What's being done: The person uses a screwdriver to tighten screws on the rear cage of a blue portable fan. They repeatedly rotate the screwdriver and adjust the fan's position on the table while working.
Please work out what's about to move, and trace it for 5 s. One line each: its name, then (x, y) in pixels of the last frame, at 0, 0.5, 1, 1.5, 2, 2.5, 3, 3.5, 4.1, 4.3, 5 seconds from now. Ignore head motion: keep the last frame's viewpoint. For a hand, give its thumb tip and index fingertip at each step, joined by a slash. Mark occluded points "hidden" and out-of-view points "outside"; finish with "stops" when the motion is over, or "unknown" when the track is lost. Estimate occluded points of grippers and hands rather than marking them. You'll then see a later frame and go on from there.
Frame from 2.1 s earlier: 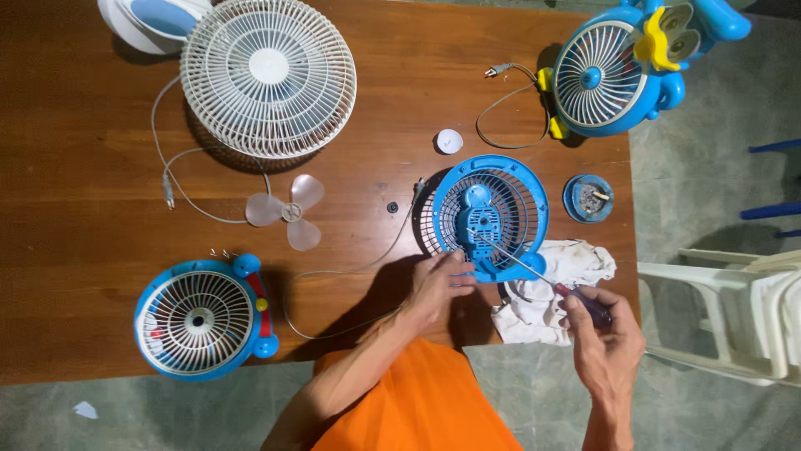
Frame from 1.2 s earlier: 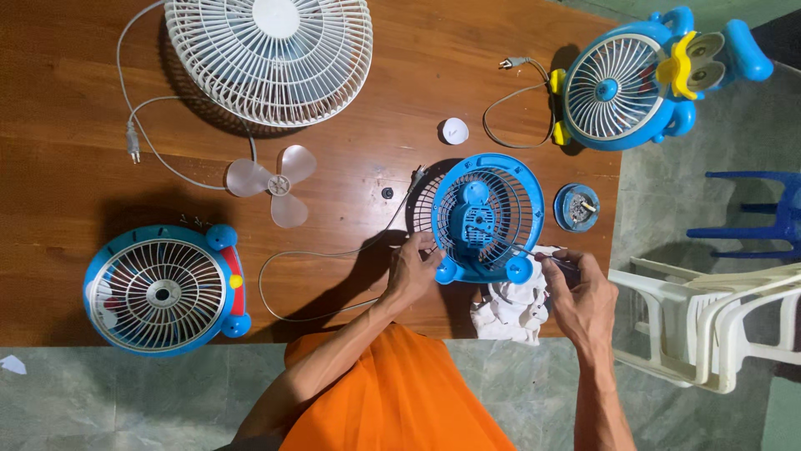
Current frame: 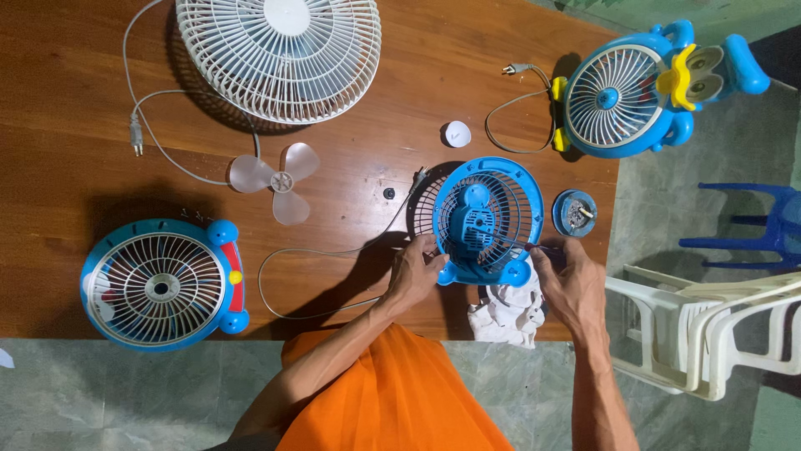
screwdriver with dark purple handle: (524, 247) (522, 245) (519, 244) (519, 242) (517, 242) (516, 241) stops
right hand: (534, 251)/(546, 244) (530, 250)/(542, 242) (533, 253)/(541, 239) (530, 248)/(530, 237) (522, 243)/(539, 242) (517, 241)/(536, 242) (515, 239)/(531, 239) (510, 238)/(535, 243) (510, 235)/(536, 244) (510, 237)/(527, 233) (508, 233)/(534, 239)

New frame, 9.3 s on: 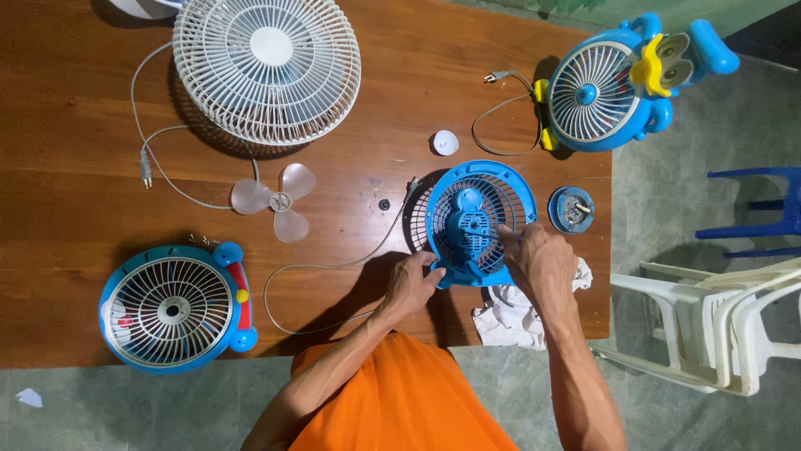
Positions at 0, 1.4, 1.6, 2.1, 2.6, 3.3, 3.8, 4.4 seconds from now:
screwdriver with dark purple handle: (504, 236) (506, 238) (506, 237) (504, 239) (532, 241) (560, 243) (557, 234) (539, 236)
left hand: (442, 271)/(434, 256) (440, 285)/(433, 254) (437, 285)/(431, 256) (435, 283)/(431, 254) (440, 280)/(429, 249) (478, 253)/(465, 226) (472, 250)/(454, 225) (474, 251)/(459, 227)
right hand: (501, 236)/(524, 242) (502, 239)/(520, 238) (501, 233)/(523, 235) (498, 235)/(514, 233) (527, 243)/(538, 237) (570, 245)/(579, 240) (561, 240)/(568, 229) (539, 233)/(561, 238)

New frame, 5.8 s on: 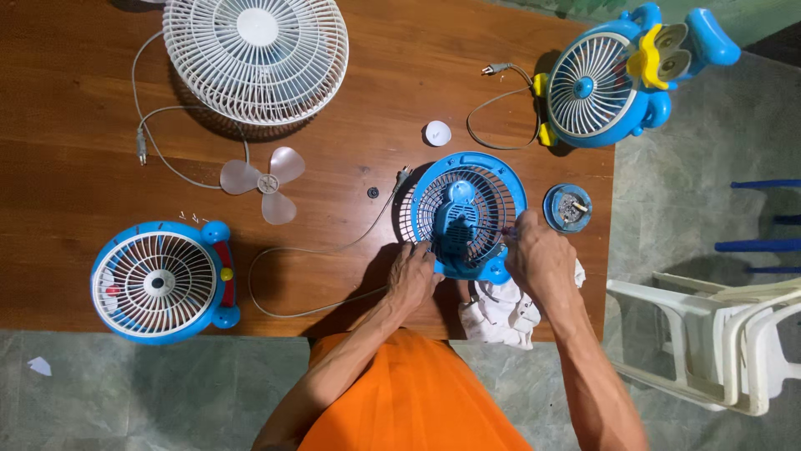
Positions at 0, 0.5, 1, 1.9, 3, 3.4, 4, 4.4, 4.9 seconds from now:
screwdriver with dark purple handle: (507, 232) (501, 231) (500, 232) (498, 228) (509, 263) (505, 263) (502, 253) (521, 258) (559, 267)
left hand: (438, 279)/(432, 258) (437, 280)/(430, 260) (437, 279)/(430, 257) (434, 279)/(429, 259) (433, 277)/(428, 251) (433, 275)/(425, 256) (433, 276)/(425, 256) (435, 274)/(429, 251) (454, 245)/(444, 228)
right hand: (510, 234)/(527, 227) (500, 230)/(522, 235) (501, 229)/(525, 232) (501, 223)/(516, 232) (515, 270)/(529, 270) (509, 271)/(521, 267) (504, 260)/(518, 255) (528, 267)/(541, 265) (573, 290)/(575, 285)

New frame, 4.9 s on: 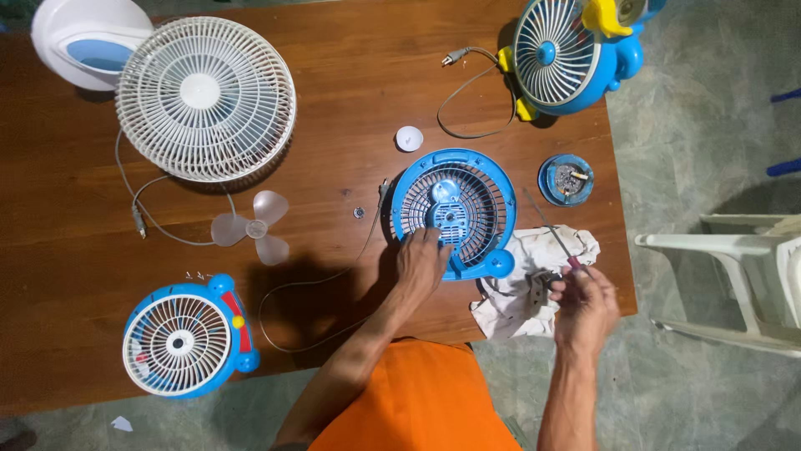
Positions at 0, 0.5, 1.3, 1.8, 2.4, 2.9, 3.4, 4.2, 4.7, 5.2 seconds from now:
screwdriver with dark purple handle: (566, 252) (533, 230) (508, 243) (513, 243) (600, 239) (507, 219) (482, 210) (520, 208) (535, 210) (529, 203)
blue portable fan rear cage: (452, 214) (448, 213) (447, 216) (452, 217) (453, 223) (444, 221) (434, 229) (441, 214) stops
left hand: (451, 249)/(438, 233) (450, 220)/(445, 219) (449, 222)/(445, 218) (460, 221)/(445, 216) (408, 260)/(391, 247) (411, 273)/(384, 255) (401, 278)/(381, 260) (454, 188)/(432, 198) (456, 182)/(436, 196) (441, 182)/(420, 177)
right hand: (585, 275)/(587, 269) (542, 248)/(546, 242) (510, 254)/(514, 242) (521, 255)/(521, 246) (619, 261)/(633, 251) (522, 223)/(530, 211) (491, 214)/(501, 199) (538, 216)/(548, 209) (545, 218)/(551, 210) (547, 211)/(556, 199)

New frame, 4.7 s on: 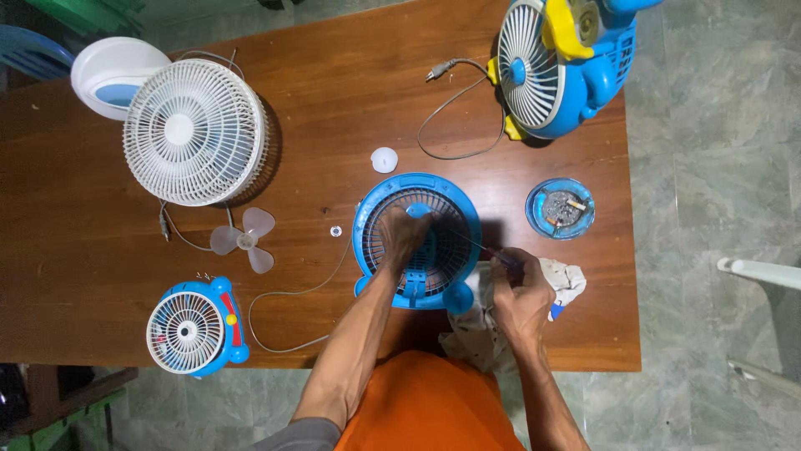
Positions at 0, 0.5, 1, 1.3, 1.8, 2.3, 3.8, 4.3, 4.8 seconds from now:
screwdriver with dark purple handle: (489, 252) (476, 246) (448, 251) (442, 248) (412, 242) (419, 241) (411, 301) (416, 300) (418, 302)
left hand: (431, 212)/(414, 225) (411, 214)/(396, 207) (372, 267)/(358, 256) (376, 275)/(367, 263) (370, 277)/(372, 265) (375, 278)/(374, 265) (385, 298)/(378, 280) stops
right hand: (498, 262)/(508, 253) (493, 256)/(506, 244) (463, 256)/(475, 244) (452, 252)/(464, 238) (416, 249)/(418, 239) (419, 241)/(427, 231) (417, 310)/(420, 304) (415, 307)/(439, 303) (417, 306)/(443, 302)

